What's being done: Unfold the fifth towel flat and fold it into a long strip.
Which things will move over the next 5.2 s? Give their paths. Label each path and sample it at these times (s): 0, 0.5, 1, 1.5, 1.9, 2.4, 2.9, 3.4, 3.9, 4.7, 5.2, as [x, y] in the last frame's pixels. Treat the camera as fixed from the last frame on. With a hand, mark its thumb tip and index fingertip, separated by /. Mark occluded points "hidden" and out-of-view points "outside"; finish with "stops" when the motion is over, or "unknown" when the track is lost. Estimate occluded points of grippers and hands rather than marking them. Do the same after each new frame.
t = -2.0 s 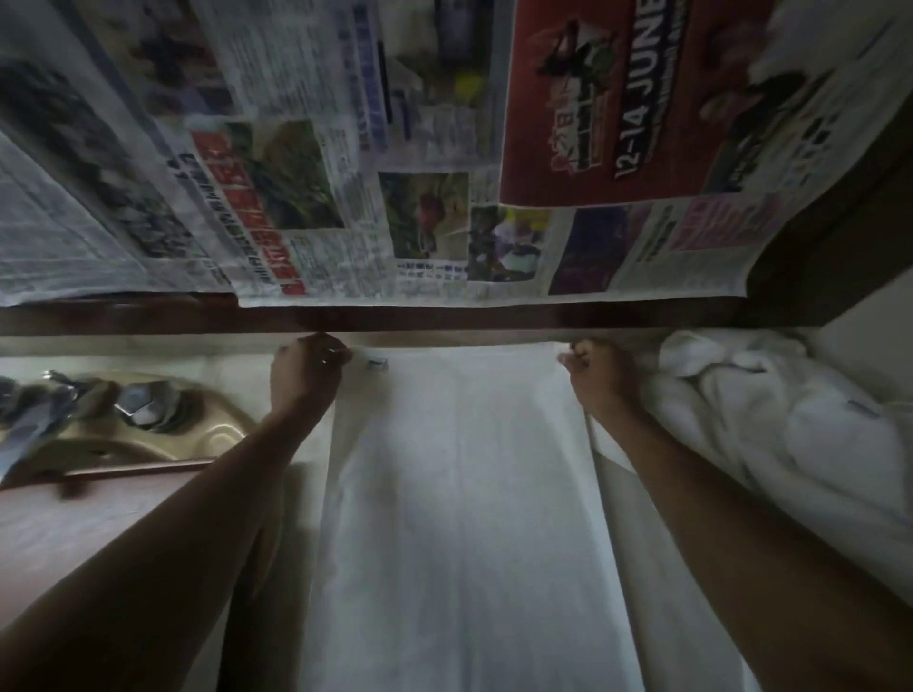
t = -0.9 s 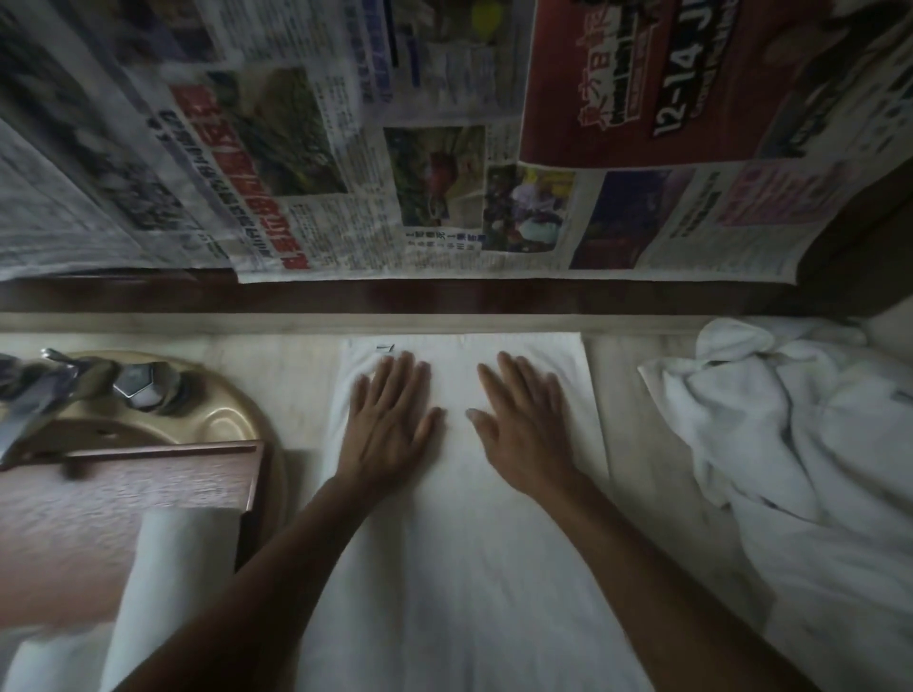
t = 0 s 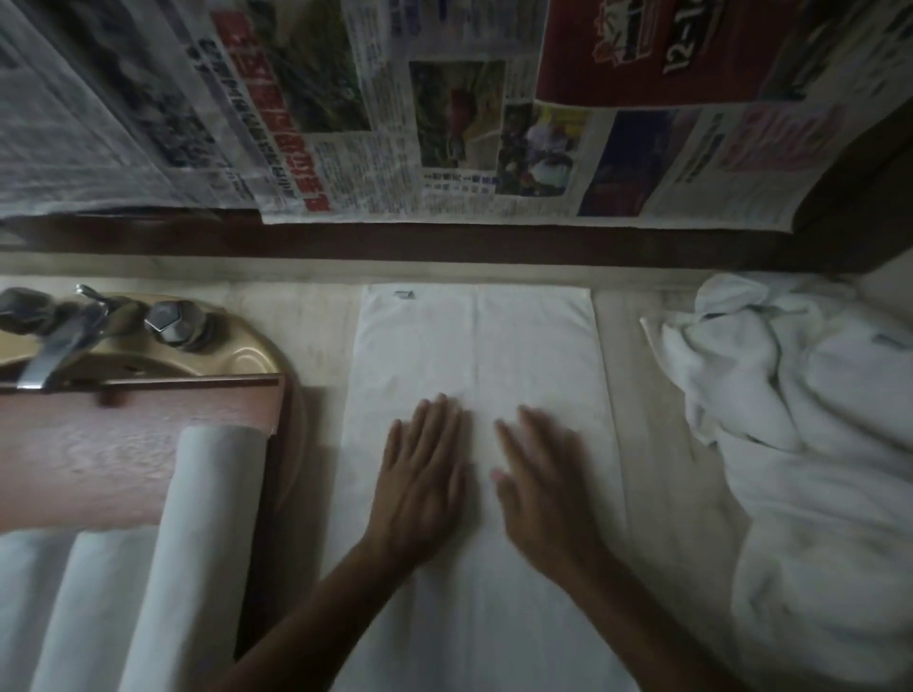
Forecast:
white hand towel: [478, 485] [478, 485] [478, 485] [482, 507] [481, 551] [486, 610] [483, 553] [510, 554] [480, 600] [412, 514] [413, 507]
left hand: [455, 462]/[450, 409] [456, 572]/[450, 510] outside/[436, 613] outside/[402, 623] outside/[394, 675] [499, 653]/[488, 592] [623, 548]/[605, 499] [660, 553]/[630, 521] [495, 529]/[508, 536] [350, 515]/[358, 520] [353, 521]/[353, 527]
right hand: [503, 468]/[509, 421] [511, 581]/[514, 525] [530, 674]/[529, 608] [536, 648]/[539, 579] outside/[541, 626] [603, 536]/[604, 502] [598, 332]/[610, 314] [611, 295]/[602, 296] [478, 289]/[462, 284] [395, 309]/[408, 315] [392, 353]/[385, 338]

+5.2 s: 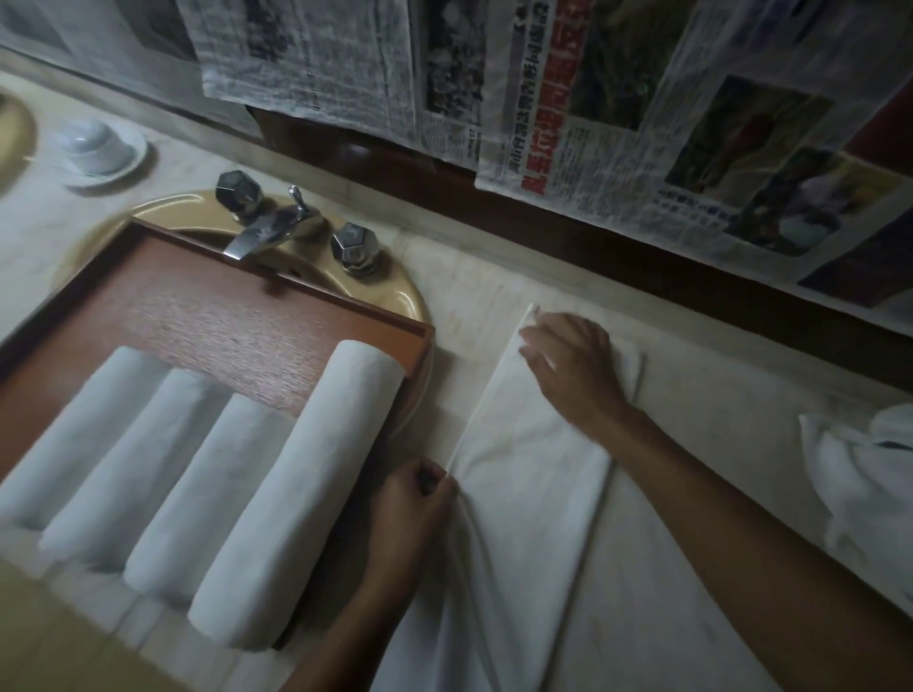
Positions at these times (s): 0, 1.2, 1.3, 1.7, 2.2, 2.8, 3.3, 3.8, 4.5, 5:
white hand towel: [514, 499] [510, 536] [508, 538] [496, 552] [496, 568] [489, 569] [491, 575] [474, 606] [482, 576] [516, 522]
left hand: [450, 486]/[450, 492] [461, 531]/[452, 554] [457, 555]/[448, 571] [426, 558]/[399, 581] [445, 604]/[439, 612] [374, 643]/[351, 685] [379, 669]/[383, 681] outside [409, 684]/[414, 660] [524, 574]/[527, 509]
right hand: [531, 346]/[528, 330] [504, 437]/[490, 413] [507, 429]/[491, 407] [506, 430]/[491, 402] [483, 503]/[467, 462] [488, 497]/[474, 458] [443, 592]/[420, 558] [448, 591]/[421, 556] [483, 533]/[467, 498] [516, 428]/[511, 385]

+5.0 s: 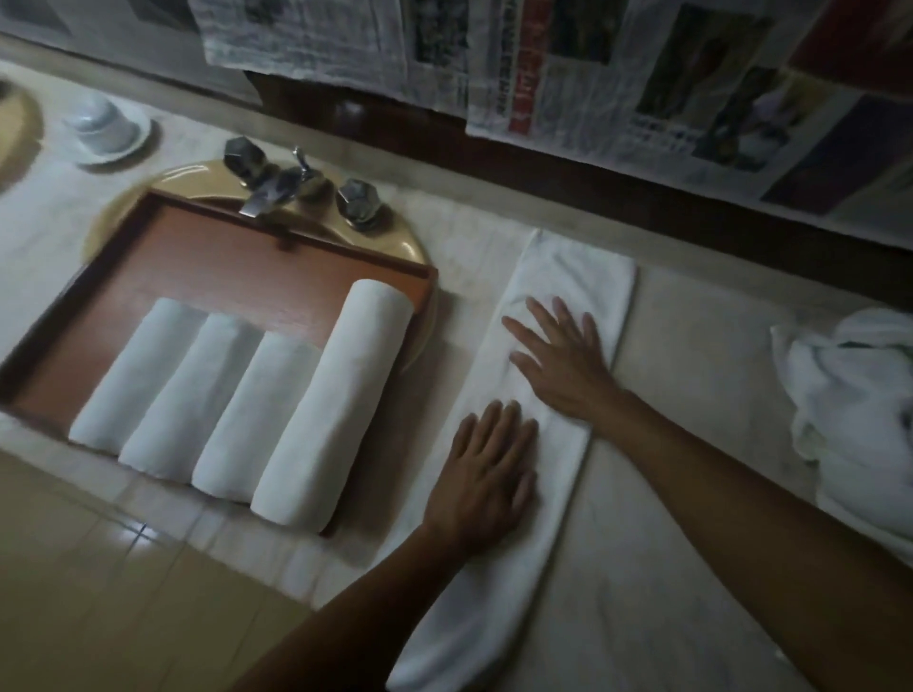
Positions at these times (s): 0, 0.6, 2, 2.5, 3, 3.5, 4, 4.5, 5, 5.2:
white hand towel: [521, 435] [525, 428] [536, 406] [532, 410] [529, 416] [526, 420] [527, 430] stops
left hand: [530, 468]/[529, 417] [533, 475]/[531, 419] [502, 504]/[509, 455] [501, 501]/[507, 452] [503, 504]/[513, 453] [424, 577]/[394, 552] [427, 606]/[397, 594] [480, 582]/[487, 521] [506, 494]/[516, 439] [466, 488]/[462, 428]
right hand: [516, 353]/[510, 317] [517, 359]/[522, 320] [529, 326]/[523, 295] [537, 626]/[536, 560] [521, 682]/[528, 691] [516, 607]/[546, 643] [528, 637]/[545, 628] [518, 601]/[547, 548] [540, 511]/[564, 469] [577, 525]/[607, 485]

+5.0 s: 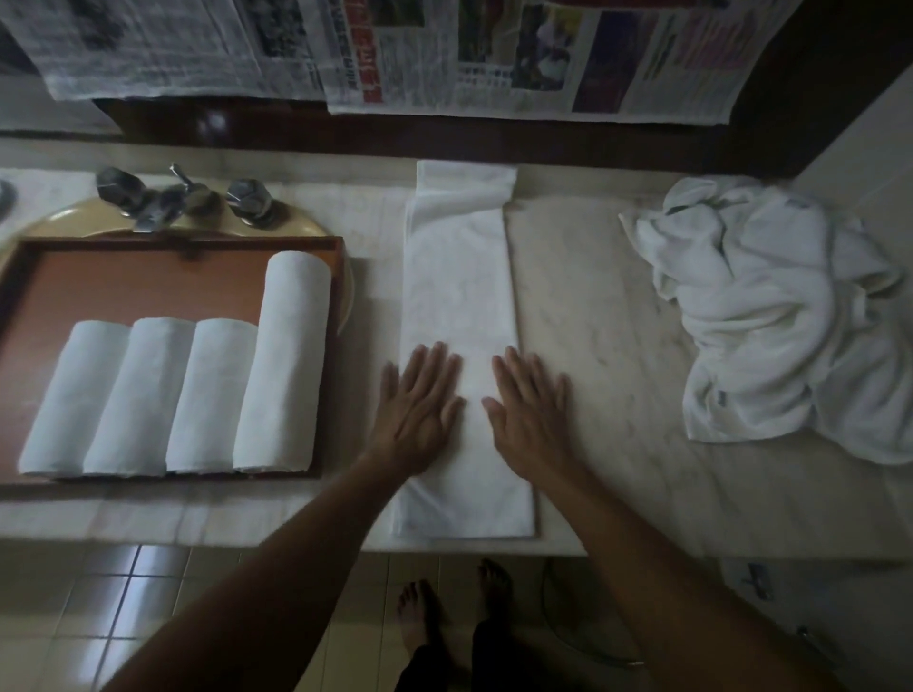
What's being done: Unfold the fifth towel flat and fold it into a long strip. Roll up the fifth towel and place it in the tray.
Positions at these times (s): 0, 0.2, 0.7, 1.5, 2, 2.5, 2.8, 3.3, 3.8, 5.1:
left hand: [458, 395]/[452, 352] [423, 399]/[405, 357] [420, 537]/[426, 489] [397, 530]/[406, 520] [406, 515]/[403, 509] [396, 551]/[421, 531] [398, 541]/[418, 530] [401, 519]/[409, 505] [404, 505]/[412, 502] [403, 515]/[406, 509]
right hand: [490, 400]/[500, 366] [520, 399]/[535, 365] [491, 509]/[494, 474] [513, 536]/[509, 528] [514, 518]/[507, 504] [517, 544]/[487, 516] [514, 545]/[488, 517] [520, 527]/[498, 514] [519, 525]/[491, 513] [505, 516]/[500, 511]

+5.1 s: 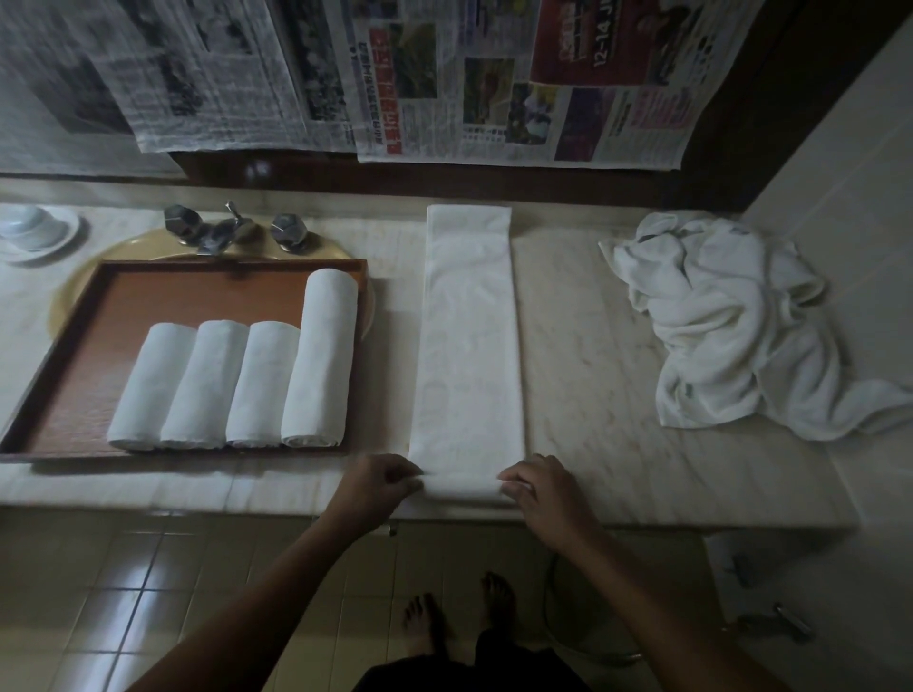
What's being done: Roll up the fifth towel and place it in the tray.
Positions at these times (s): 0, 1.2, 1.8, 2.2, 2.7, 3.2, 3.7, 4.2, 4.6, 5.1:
white hand towel: [469, 357] [470, 343] [470, 363] [471, 356] [471, 350] [469, 369] [470, 365] [470, 355] [472, 372] [473, 390]
left hand: [419, 484]/[421, 479] [412, 488]/[445, 442] [417, 496]/[422, 481] [419, 464]/[420, 450] [423, 476]/[451, 426] [430, 492]/[435, 472] [429, 453]/[425, 446] [433, 475]/[447, 416] [433, 479]/[441, 442] [431, 473]/[432, 457]
right hand: [506, 485]/[501, 482] [501, 488]/[487, 453] [507, 502]/[495, 486] [491, 530]/[473, 476] [495, 483]/[479, 439] [489, 498]/[490, 473] [496, 481]/[481, 464] [489, 471]/[479, 423] [493, 485]/[490, 451] [492, 477]/[493, 467]

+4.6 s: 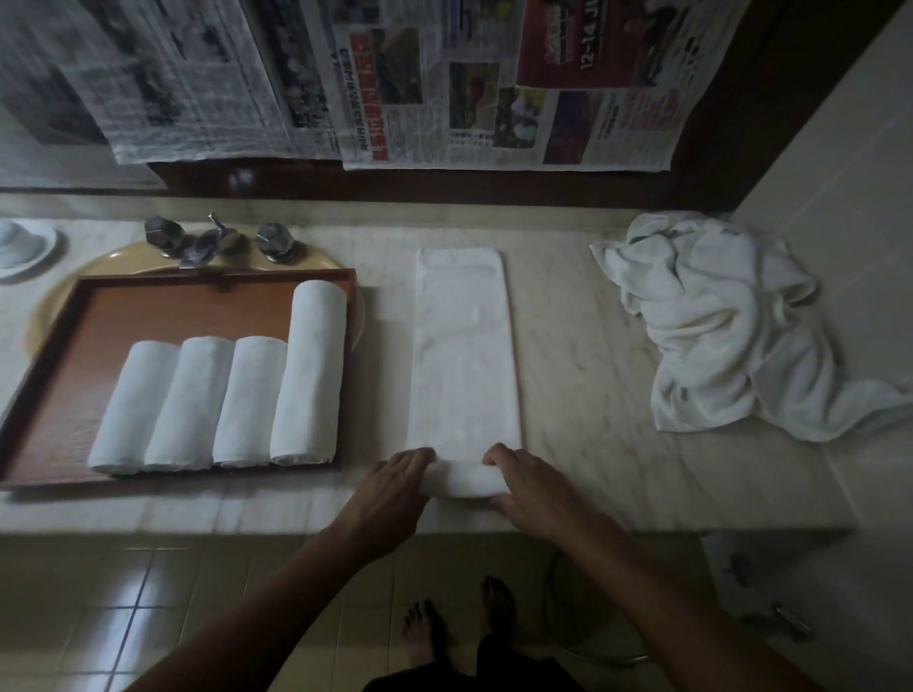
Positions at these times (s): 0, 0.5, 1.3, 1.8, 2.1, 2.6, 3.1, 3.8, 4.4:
white hand towel: [465, 382] [467, 401] [468, 383] [464, 409] [465, 410] [464, 396] [465, 396] [473, 435] [474, 433]
left hand: [428, 494]/[435, 455] [426, 489]/[427, 471] [429, 501]/[448, 437] [453, 495]/[446, 475] [453, 471]/[448, 469] [447, 443]/[438, 429] [438, 473]/[444, 428] [457, 492]/[442, 459] [458, 479]/[431, 444]
right hand: [490, 498]/[486, 463] [488, 490]/[489, 480] [479, 498]/[474, 438] [478, 488]/[482, 469] [482, 469]/[487, 464] [487, 510]/[475, 444] [496, 467]/[470, 423] [495, 492]/[523, 448] [520, 490]/[544, 479]

